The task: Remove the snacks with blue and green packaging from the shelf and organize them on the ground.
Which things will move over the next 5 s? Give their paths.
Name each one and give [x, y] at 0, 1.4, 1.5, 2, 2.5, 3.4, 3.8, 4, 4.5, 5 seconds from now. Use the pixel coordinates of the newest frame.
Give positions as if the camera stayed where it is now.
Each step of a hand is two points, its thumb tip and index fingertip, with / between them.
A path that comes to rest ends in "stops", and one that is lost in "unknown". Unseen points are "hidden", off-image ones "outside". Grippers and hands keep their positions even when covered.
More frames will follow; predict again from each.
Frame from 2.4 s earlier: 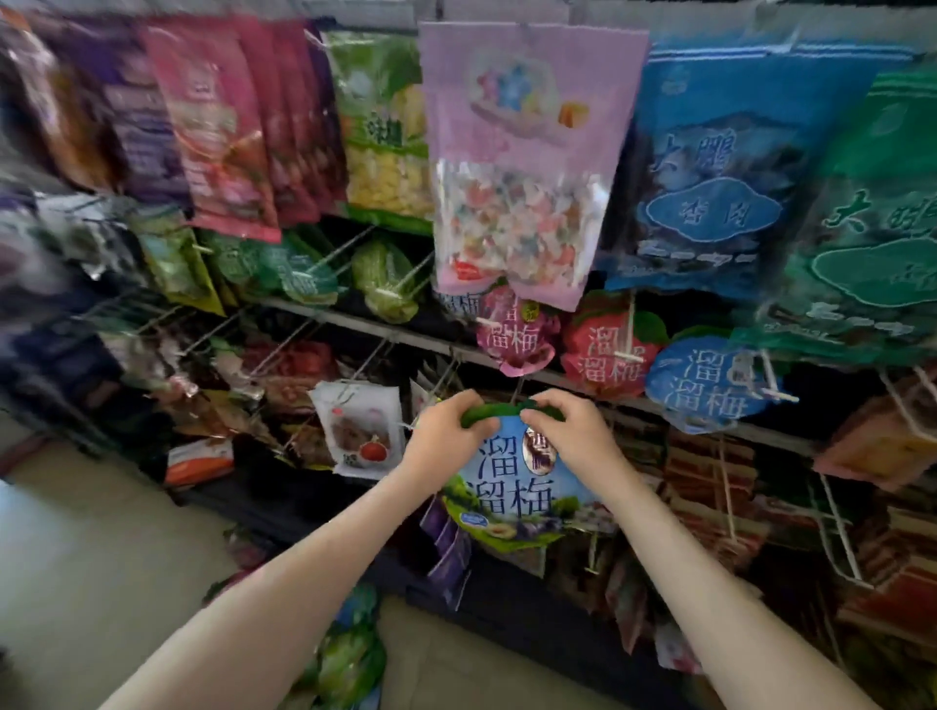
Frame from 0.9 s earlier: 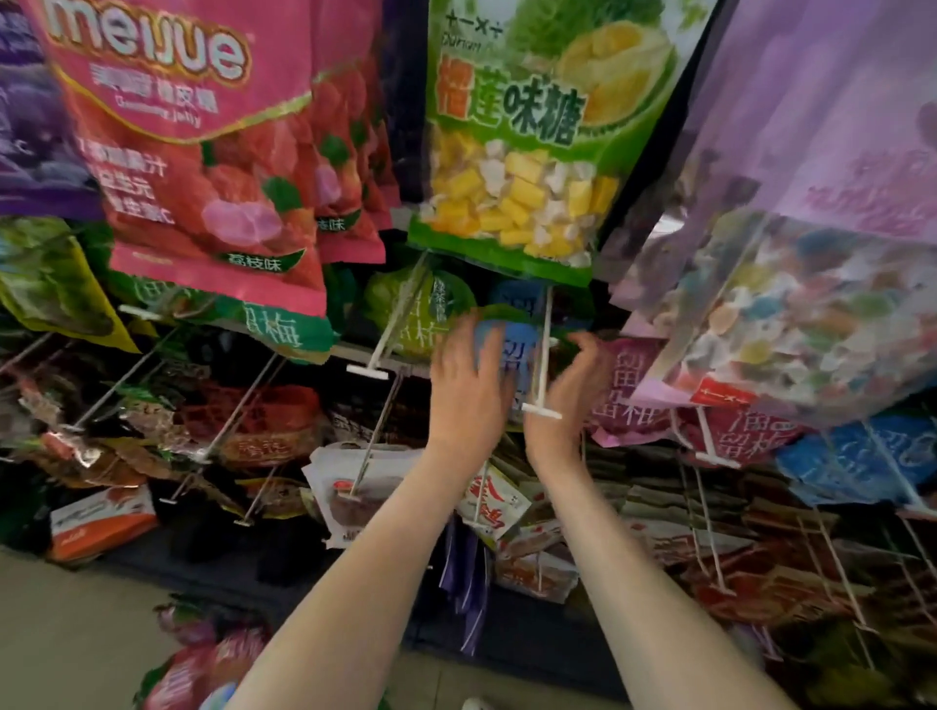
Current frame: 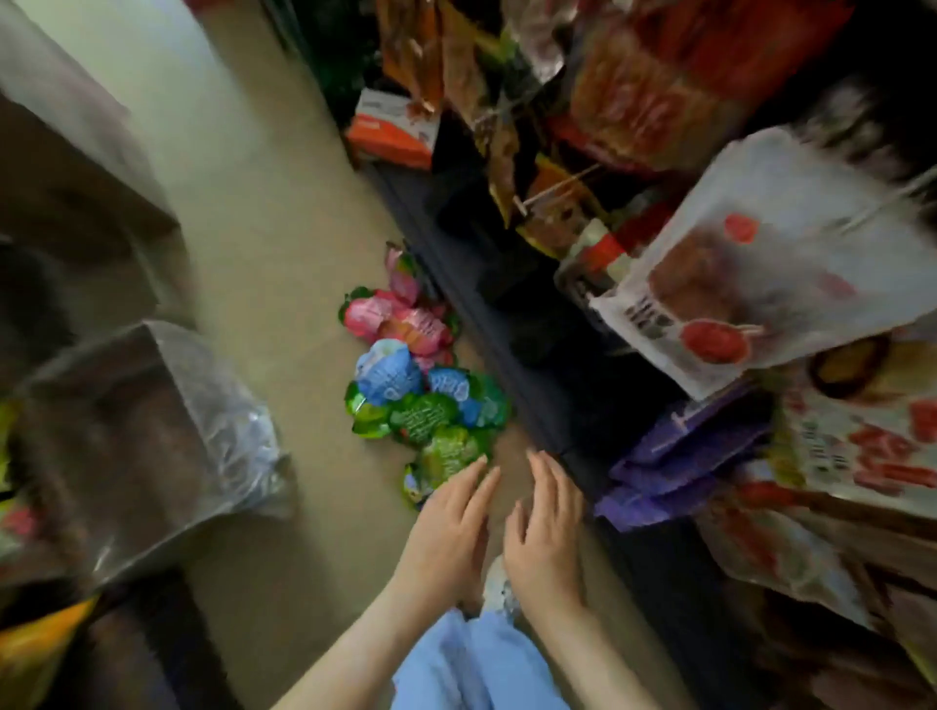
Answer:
blue and green prune pouch: [422, 487] [422, 531] [466, 563] hidden hidden hidden hidden hidden hidden hidden
left hand: [485, 517]/[495, 468] [440, 590]/[411, 439] [508, 658]/[480, 420] unknown
right hand: [524, 503]/[532, 450] [451, 598]/[468, 535] [510, 659]/[550, 583] unknown

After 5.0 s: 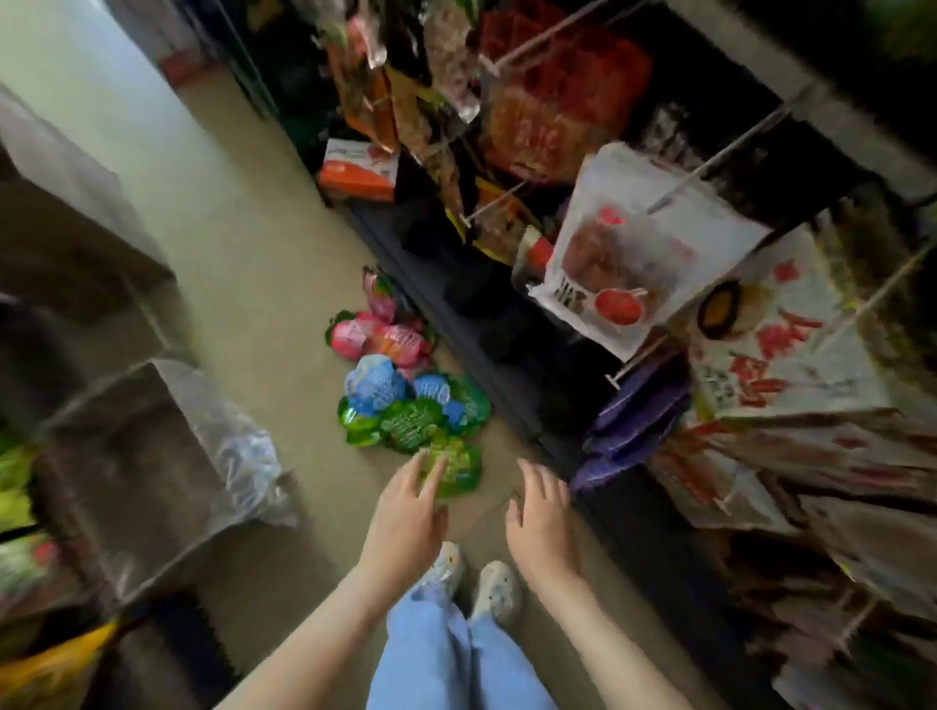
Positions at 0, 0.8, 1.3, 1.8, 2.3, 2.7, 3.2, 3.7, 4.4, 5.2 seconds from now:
lime green plum pouch: [452, 464] [448, 463] [428, 504] [565, 602] hidden outside outside outside outside hidden
left hand: [441, 522]/[441, 467] [422, 504]/[422, 473] [427, 495]/[434, 456] [669, 533]/[633, 463] unknown
right hand: [509, 518]/[516, 472] [472, 472]/[473, 471] [436, 484]/[433, 481] [685, 520]/[671, 524] unknown

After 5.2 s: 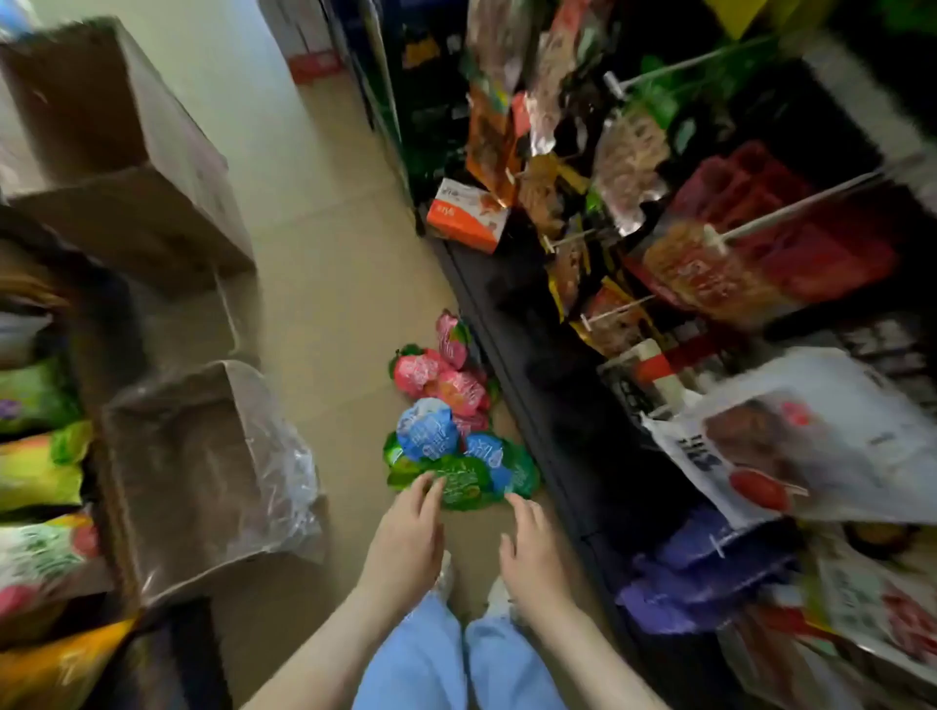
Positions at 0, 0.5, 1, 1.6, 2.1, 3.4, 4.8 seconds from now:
dark green plum pouch: [457, 480] [455, 479] [451, 479] [462, 440] [761, 123] outside outside
left hand: [433, 536]/[437, 493] [425, 515]/[437, 486] [464, 503]/[451, 451] [463, 384]/[442, 345] outside outside outside
right hand: [512, 532]/[509, 494] [478, 491]/[499, 474] [466, 485]/[469, 483] [513, 373]/[515, 383] outside outside outside

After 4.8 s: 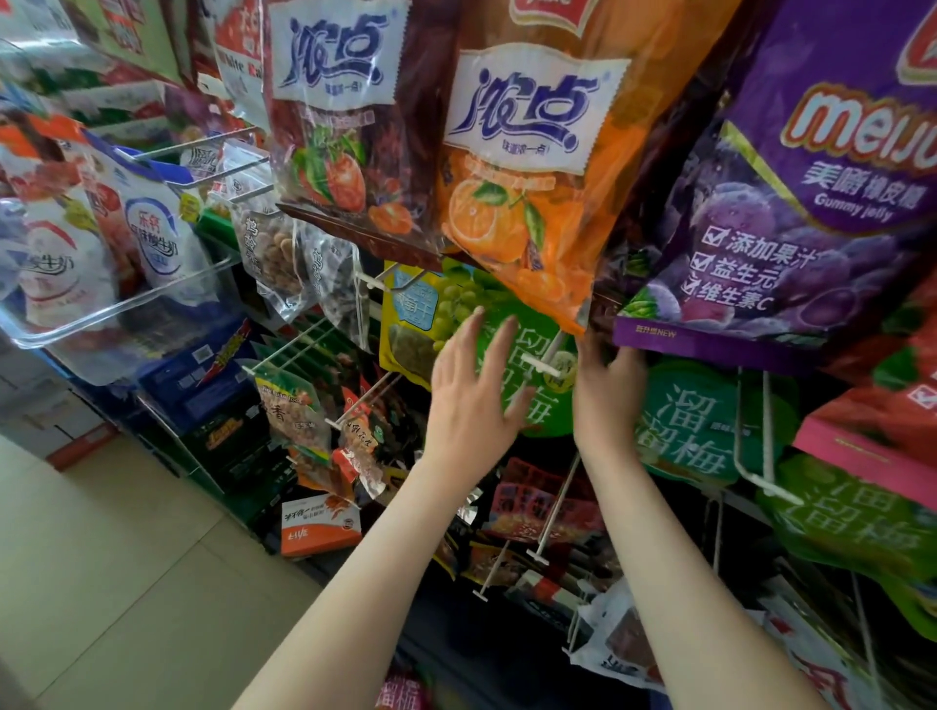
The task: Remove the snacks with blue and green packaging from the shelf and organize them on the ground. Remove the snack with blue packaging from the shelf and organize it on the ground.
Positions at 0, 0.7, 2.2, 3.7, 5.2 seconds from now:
dark green plum pouch: [530, 366] [557, 368] stops
left hand: [526, 382]/[501, 321] [513, 498]/[503, 454] outside outside outside
right hand: [585, 321]/[601, 316] [521, 502]/[528, 449] outside outside outside

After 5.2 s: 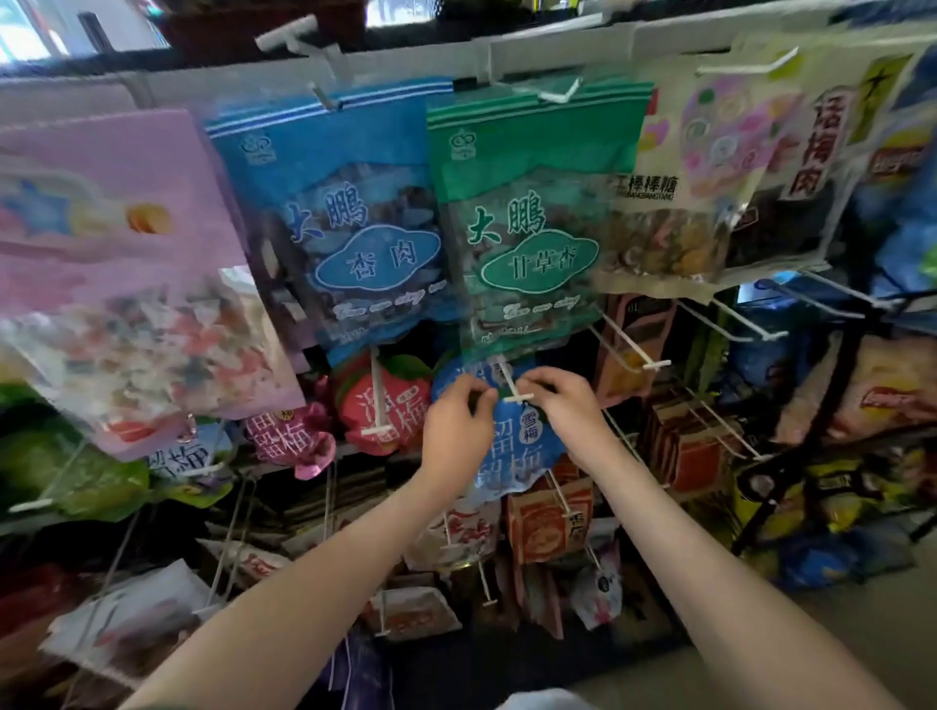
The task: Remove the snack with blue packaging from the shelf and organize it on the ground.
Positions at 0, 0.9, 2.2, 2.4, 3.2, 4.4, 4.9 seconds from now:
blue plum snack pouch: [502, 435] [511, 446] [489, 396] [489, 396] hidden hidden hidden
left hand: [491, 386]/[492, 396] [489, 407]/[482, 411] [450, 514]/[431, 461] [367, 651]/[343, 604] outside outside outside
right hand: [515, 379]/[510, 385] [509, 387]/[509, 399] [456, 517]/[446, 462] [368, 623]/[344, 579] outside outside outside

